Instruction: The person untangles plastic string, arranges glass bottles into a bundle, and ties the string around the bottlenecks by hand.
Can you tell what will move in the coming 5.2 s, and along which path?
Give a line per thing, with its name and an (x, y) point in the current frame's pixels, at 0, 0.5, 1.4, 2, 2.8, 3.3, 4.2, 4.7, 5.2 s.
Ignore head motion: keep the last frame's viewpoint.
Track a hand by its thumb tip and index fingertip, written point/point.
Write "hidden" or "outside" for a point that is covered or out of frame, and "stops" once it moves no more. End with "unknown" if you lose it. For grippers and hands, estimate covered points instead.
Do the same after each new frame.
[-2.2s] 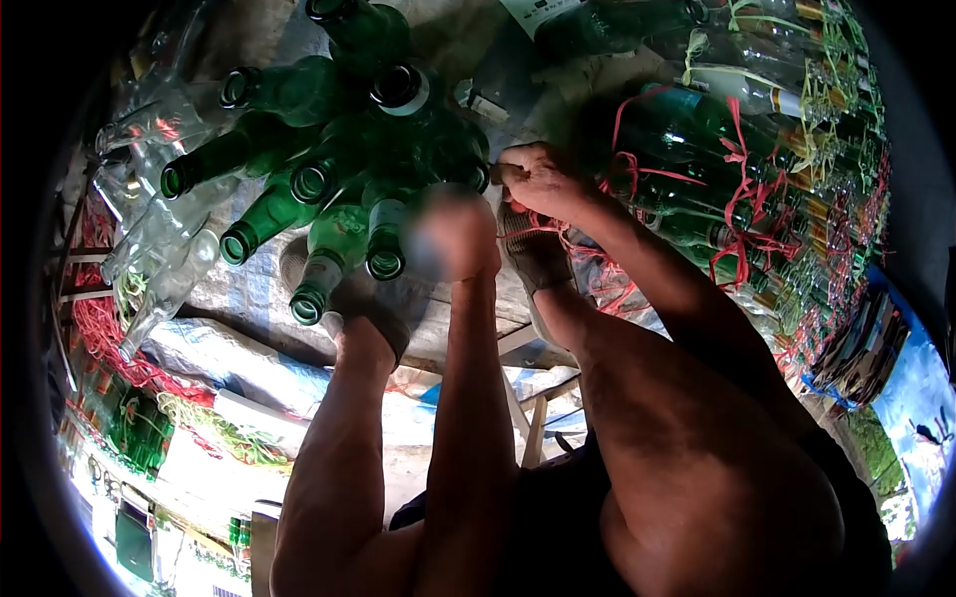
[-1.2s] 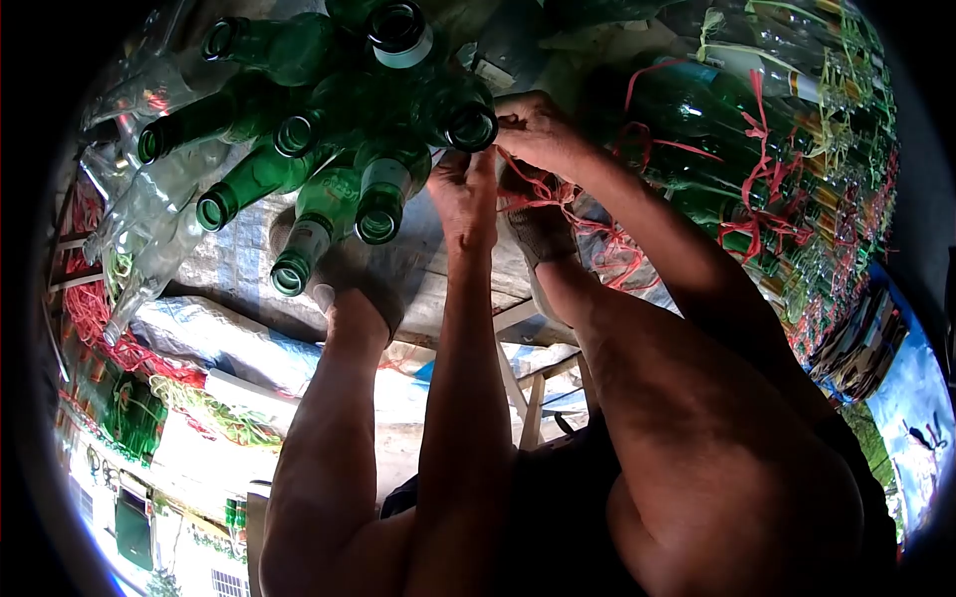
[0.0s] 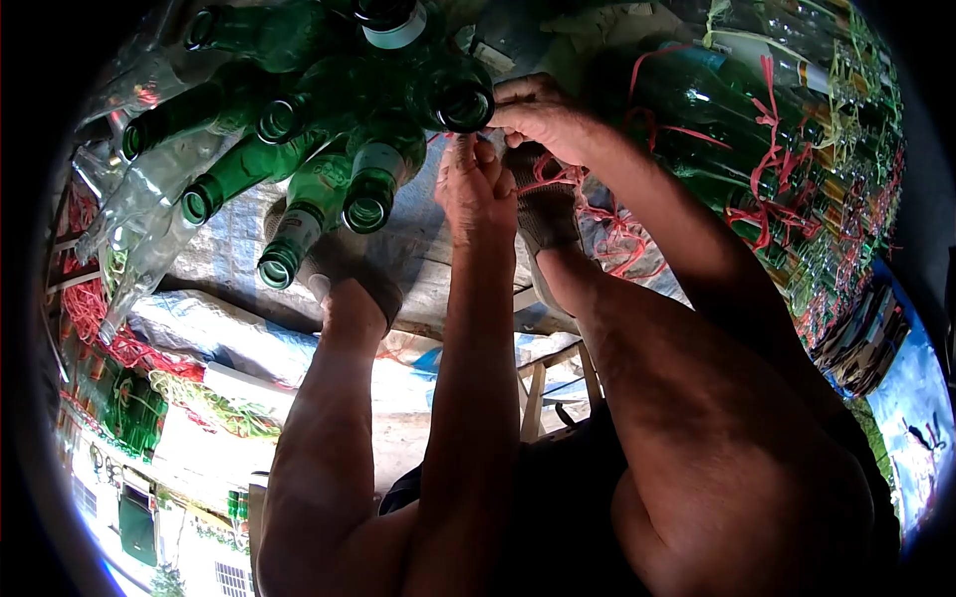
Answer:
left hand: (466, 128)/(474, 141) (471, 128)/(472, 124) (482, 121)/(474, 123) (482, 121)/(470, 118) (480, 118)/(469, 124) stops
right hand: (476, 120)/(472, 119) (474, 119)/(475, 122) (488, 120)/(490, 130) (490, 115)/(485, 120) (493, 102)/(492, 107) (495, 111)/(490, 120) (483, 111)/(481, 116) (486, 121)/(488, 128) (483, 113)/(478, 123)

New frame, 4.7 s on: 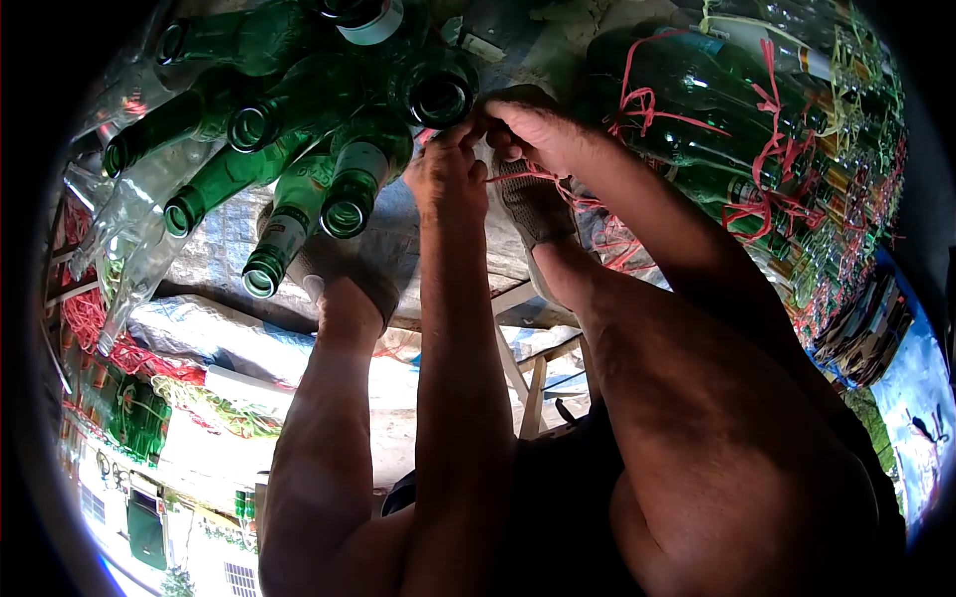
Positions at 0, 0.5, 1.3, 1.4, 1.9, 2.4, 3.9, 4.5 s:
red plastic string: (544, 176) (548, 174) (543, 173) (543, 172) (543, 185) (466, 154) (516, 222) (516, 222)
left hand: (466, 117)/(461, 115) (467, 116)/(458, 120) (463, 122)/(439, 128) (463, 122)/(439, 128) (458, 130)/(449, 146) (469, 157)/(486, 159) (384, 189)/(344, 188) (406, 204)/(366, 201)
right hand: (476, 114)/(479, 120) (472, 105)/(468, 116) (478, 67)/(472, 66) (479, 65)/(472, 65) (480, 58)/(476, 53) (486, 167)/(495, 213) (676, 336)/(662, 323) (685, 334)/(673, 321)

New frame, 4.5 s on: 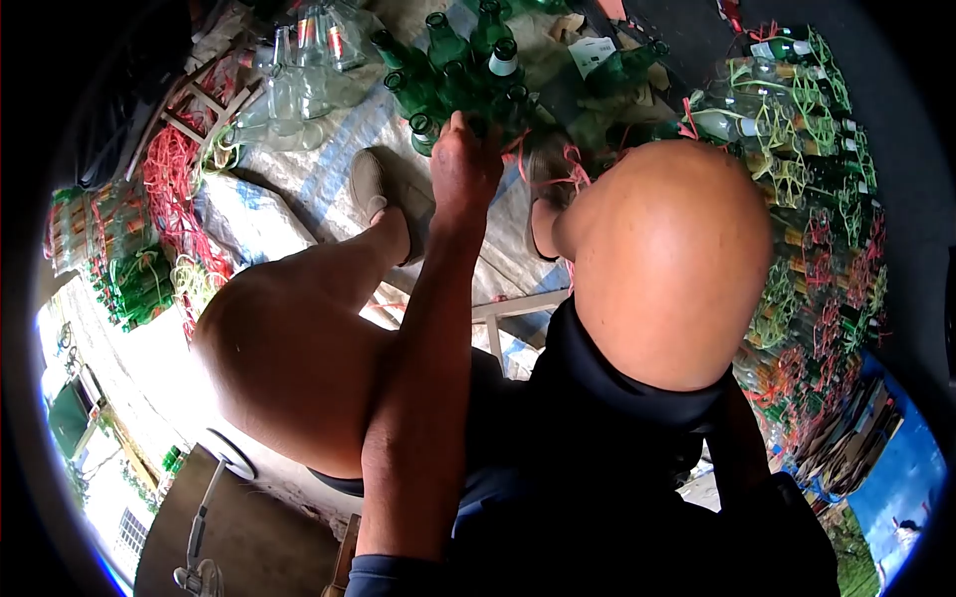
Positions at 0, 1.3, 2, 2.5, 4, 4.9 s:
right hand: (636, 274)/(630, 274) (431, 29)/(430, 8) (416, 65)/(430, 44) (440, 72)/(439, 56) (436, 60)/(429, 38) (646, 43)/(668, 45)

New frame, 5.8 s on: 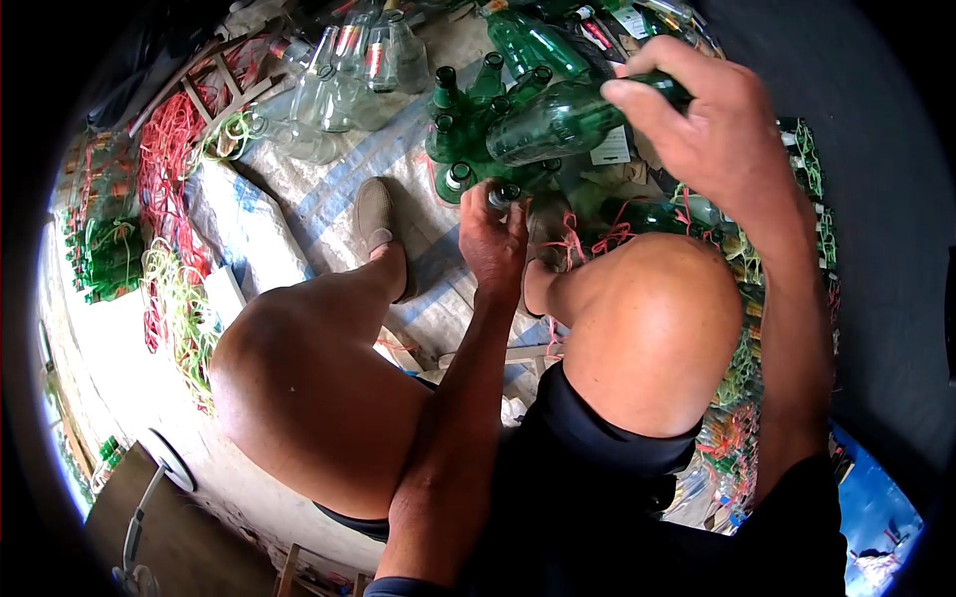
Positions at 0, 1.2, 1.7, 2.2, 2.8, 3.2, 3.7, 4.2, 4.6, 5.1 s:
red plastic string: (571, 239) (571, 239) (571, 239) (571, 239) (571, 239) (571, 239) (545, 237) (550, 220) (559, 210) (563, 202)
green glass bottle: (575, 118) (501, 153) (483, 157) (480, 149) (485, 157) (494, 154) stops
left hand: (519, 200)/(502, 184) (514, 207)/(496, 183) (513, 206)/(497, 186) (514, 208)/(497, 185) (518, 208)/(501, 185) (517, 205)/(506, 184) (521, 203)/(508, 183) (520, 206)/(503, 186) (542, 229)/(527, 211) (563, 210)/(526, 166)
right hand: (611, 88)/(625, 73) (517, 148)/(530, 129) (491, 158)/(502, 136) (491, 163)/(497, 139) (494, 163)/(497, 138) (554, 169)/(565, 170) (539, 245)/(539, 231) (561, 243)/(568, 238) (581, 222)/(582, 229) (583, 199)/(593, 209)

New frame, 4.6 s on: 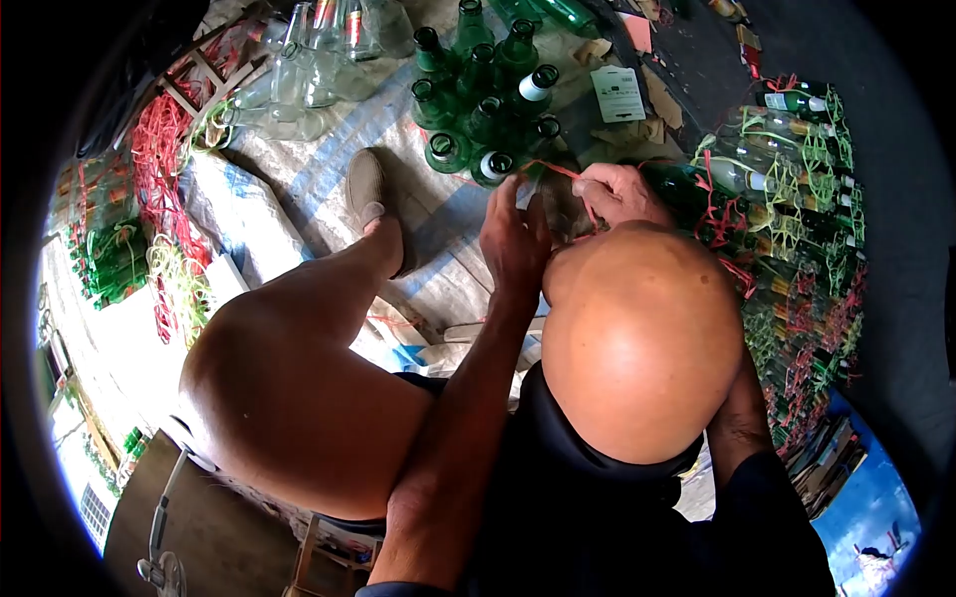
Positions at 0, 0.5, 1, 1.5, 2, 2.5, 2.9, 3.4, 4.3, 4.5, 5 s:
red plastic string: (565, 173) (567, 164) (594, 208) (602, 198) (605, 198) (601, 215) (595, 229) (581, 224) (587, 225) (588, 226) (585, 176)
left hand: (540, 198)/(522, 178) (564, 176)/(517, 127) (557, 142)/(528, 109) (557, 148)/(531, 118) (547, 142)/(531, 114) (560, 142)/(532, 107) (569, 135)/(550, 108) (558, 149)/(541, 119) (571, 191)/(576, 159) (566, 194)/(566, 164) (556, 186)/(554, 179)
right hand: (584, 189)/(586, 197) (584, 164)/(597, 175) (556, 138)/(576, 140) (547, 119)/(550, 122) (562, 100)/(579, 103) (569, 130)/(576, 134) (574, 165)/(570, 151) (575, 179)/(575, 164) (576, 197)/(572, 189) (574, 196)/(583, 196) (613, 189)/(618, 197)

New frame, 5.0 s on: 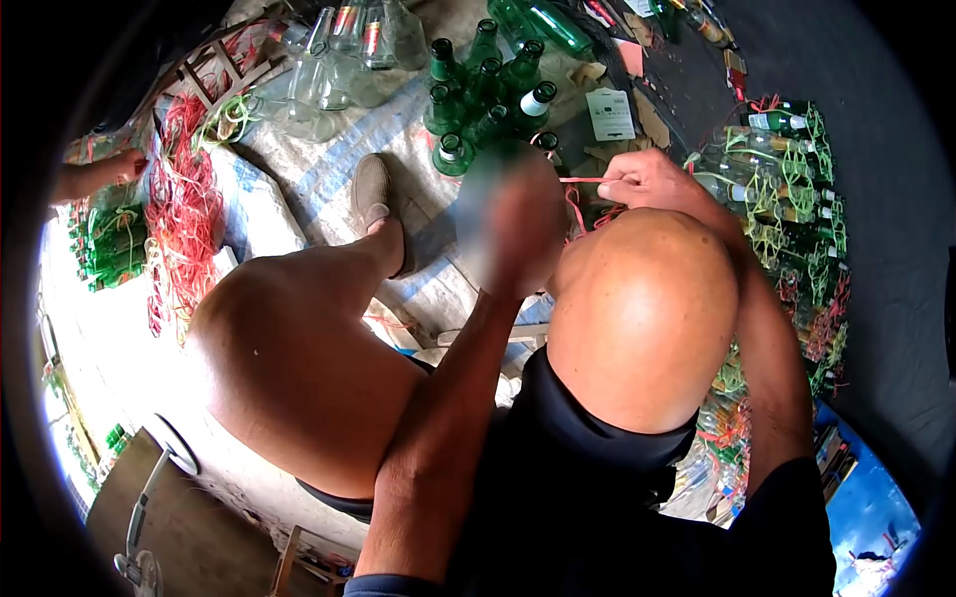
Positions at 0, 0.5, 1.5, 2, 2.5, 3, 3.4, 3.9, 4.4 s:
red plastic string: (580, 182) (566, 166) (566, 79) (433, 100) (415, 98) (424, 101) (429, 82) (432, 80) (509, 37)
left hand: (554, 185)/(553, 180) (516, 180)/(524, 179) (498, 187)/(513, 180) (470, 191)/(485, 192) (458, 187)/(474, 192) (450, 179)/(468, 185) (451, 171)/(470, 179) (453, 165)/(472, 177) (495, 187)/(505, 187)
right hand: (605, 189)/(609, 197) (643, 159)/(659, 170) outside (440, 23)/(456, 13) (406, 39)/(418, 25) (419, 43)/(436, 27) (456, 24)/(477, 15) (510, 25)/(526, 36) (571, 81)/(570, 97)

